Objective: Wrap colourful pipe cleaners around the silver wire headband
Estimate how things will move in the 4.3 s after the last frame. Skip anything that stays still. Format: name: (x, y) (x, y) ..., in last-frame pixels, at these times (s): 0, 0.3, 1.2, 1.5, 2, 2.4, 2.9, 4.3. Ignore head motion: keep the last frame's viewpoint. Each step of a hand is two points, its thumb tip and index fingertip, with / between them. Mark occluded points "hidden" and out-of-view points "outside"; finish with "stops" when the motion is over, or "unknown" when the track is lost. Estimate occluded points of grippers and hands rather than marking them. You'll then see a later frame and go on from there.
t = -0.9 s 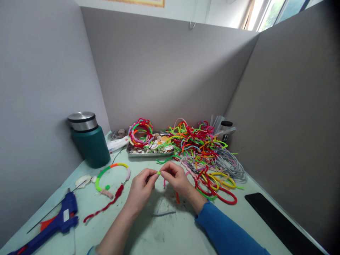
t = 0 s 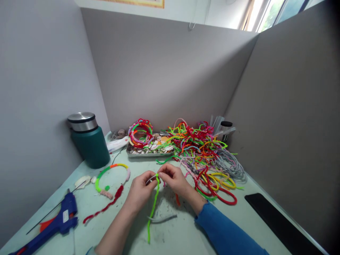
silver wire headband partly wrapped in orange and pink: (158, 175) (158, 174) (154, 178) (154, 182) (155, 178) (156, 175) (159, 175) (153, 169)
lime green pipe cleaner: (154, 206) (154, 206) (147, 196) (143, 173) (137, 173) (140, 167) (139, 168) (151, 169)
left hand: (158, 180)/(159, 182) (158, 178)/(159, 178) (158, 175)/(154, 186) (154, 173)/(153, 189) (155, 173)/(154, 186) (153, 171)/(154, 179) (155, 176)/(157, 172) (151, 170)/(152, 171)
right hand: (160, 174)/(159, 175) (160, 173)/(160, 175) (158, 177)/(157, 180) (157, 180)/(156, 182) (159, 177)/(158, 179) (159, 174)/(159, 177) (161, 170)/(160, 176) (163, 172)/(159, 171)

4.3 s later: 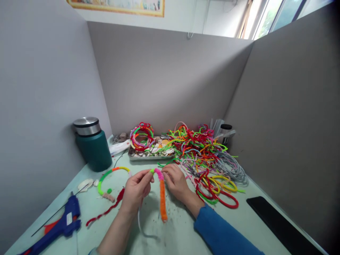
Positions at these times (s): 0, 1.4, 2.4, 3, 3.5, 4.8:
silver wire headband partly wrapped in orange and pink: (155, 171) (156, 170) (162, 175) (163, 176) (161, 174) (155, 171)
lime green pipe cleaner: (152, 172) (153, 179) (160, 176) (150, 203) (147, 202) (148, 189)
right hand: (164, 174)/(160, 174) (155, 188)/(155, 193) (157, 186)/(157, 189) (157, 183)/(154, 182) (156, 185)/(154, 188) (138, 153)/(140, 150)

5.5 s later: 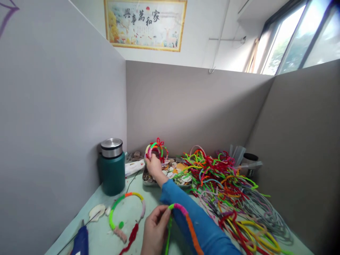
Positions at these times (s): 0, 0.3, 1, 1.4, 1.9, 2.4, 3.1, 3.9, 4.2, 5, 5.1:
silver wire headband partly wrapped in orange and pink: (174, 206) (173, 204) (177, 222) (176, 222) (178, 223) (178, 219) (176, 219) (176, 222) (176, 222) (178, 215) (178, 216)
lime green pipe cleaner: (169, 230) (167, 231) (165, 252) outside outside outside (172, 253) (156, 216) (156, 216) (160, 209) (160, 212)
bunch of colourful finished headbands: (157, 152) (154, 158) (158, 160) stops
left hand: (171, 209)/(172, 209) (170, 208)/(170, 209) (175, 220)/(175, 225) (175, 221)/(174, 227) (181, 221)/(175, 231) (181, 222)/(179, 232) (175, 226)/(174, 222) (174, 214)/(173, 230) (173, 213)/(171, 231) (174, 221)/(177, 212) (173, 221)/(177, 213)
right hand: (147, 159)/(149, 159) (154, 175)/(152, 175) (180, 223)/(175, 222) (178, 221)/(174, 222) (179, 222)/(175, 220) (181, 219)/(175, 219) (180, 219)/(175, 219) (180, 221)/(176, 224) (179, 222)/(176, 223) (182, 214)/(178, 215) (181, 216)/(178, 217)

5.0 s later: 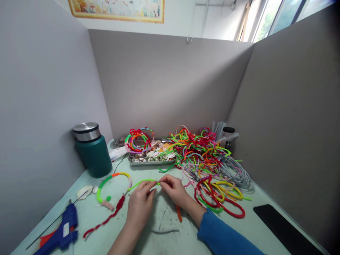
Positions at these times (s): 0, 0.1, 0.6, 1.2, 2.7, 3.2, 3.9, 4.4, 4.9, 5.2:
lime green pipe cleaner: (142, 181) (141, 184) (129, 198) (158, 186) (152, 212) (156, 201) (139, 186) (142, 183) (146, 181) (147, 182)
left hand: (154, 189)/(158, 182) (153, 189)/(158, 183) (155, 187)/(158, 186) (156, 186)/(158, 189) (156, 192)/(159, 191) (156, 190)/(157, 191) (154, 184)/(155, 197) (155, 186)/(157, 186) (154, 188)/(159, 183) (155, 186)/(160, 184)
right hand: (162, 184)/(159, 185) (162, 184)/(159, 186) (161, 185)/(158, 186) (161, 185)/(159, 186) (160, 186)/(156, 186) (160, 186)/(157, 187) (158, 188)/(156, 191) (161, 184)/(158, 186) stops

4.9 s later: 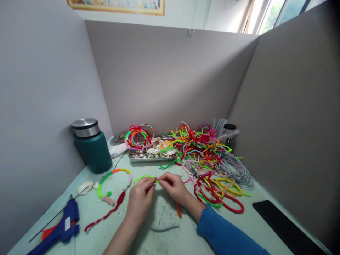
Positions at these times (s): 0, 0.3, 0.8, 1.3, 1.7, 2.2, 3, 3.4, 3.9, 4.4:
silver wire headband partly wrapped in orange and pink: (158, 182) (158, 182) (164, 184) (168, 191) (169, 191) (165, 192) stops
lime green pipe cleaner: (146, 177) (147, 178) (148, 181) (140, 192) (141, 193) (153, 187) stops
left hand: (154, 184)/(159, 179) (155, 182)/(160, 180) (157, 184)/(161, 182) (159, 192)/(166, 191) (159, 192)/(165, 195) (106, 143)/(69, 143) (105, 140)/(76, 138) (105, 140)/(76, 138) (105, 140)/(76, 138) (98, 143)/(65, 142)
right hand: (160, 182)/(158, 182) (161, 181)/(159, 182) (162, 167)/(164, 173) (74, 127)/(90, 117) (68, 129)/(81, 124) (61, 131)/(85, 127) (84, 133)/(78, 129) (87, 130)/(67, 124) (80, 130)/(70, 122) (80, 123)/(80, 109)

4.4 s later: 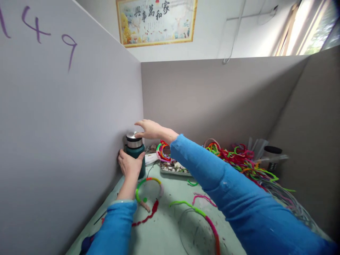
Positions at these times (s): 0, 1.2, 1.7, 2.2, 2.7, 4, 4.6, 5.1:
silver wire headband partly wrapped in orange and pink: (199, 211) (198, 210) (197, 210) (196, 208) (198, 200) (199, 206) (198, 204) (197, 203)
lime green pipe cleaner: (185, 203) (183, 202) (182, 202) (173, 203) (191, 197) (193, 229) (195, 226) (186, 191)
left hand: (142, 153)/(121, 149) (144, 134)/(126, 128) (148, 138)/(134, 128) (194, 208)/(196, 207) (193, 202)/(195, 196) (203, 205)/(199, 214) (196, 210)/(197, 206) (198, 204)/(198, 206)
right hand: (136, 137)/(135, 126) (203, 205)/(197, 206) (203, 205)/(197, 207) (201, 212)/(200, 213) (203, 204)/(200, 203) (203, 207)/(198, 204) stops

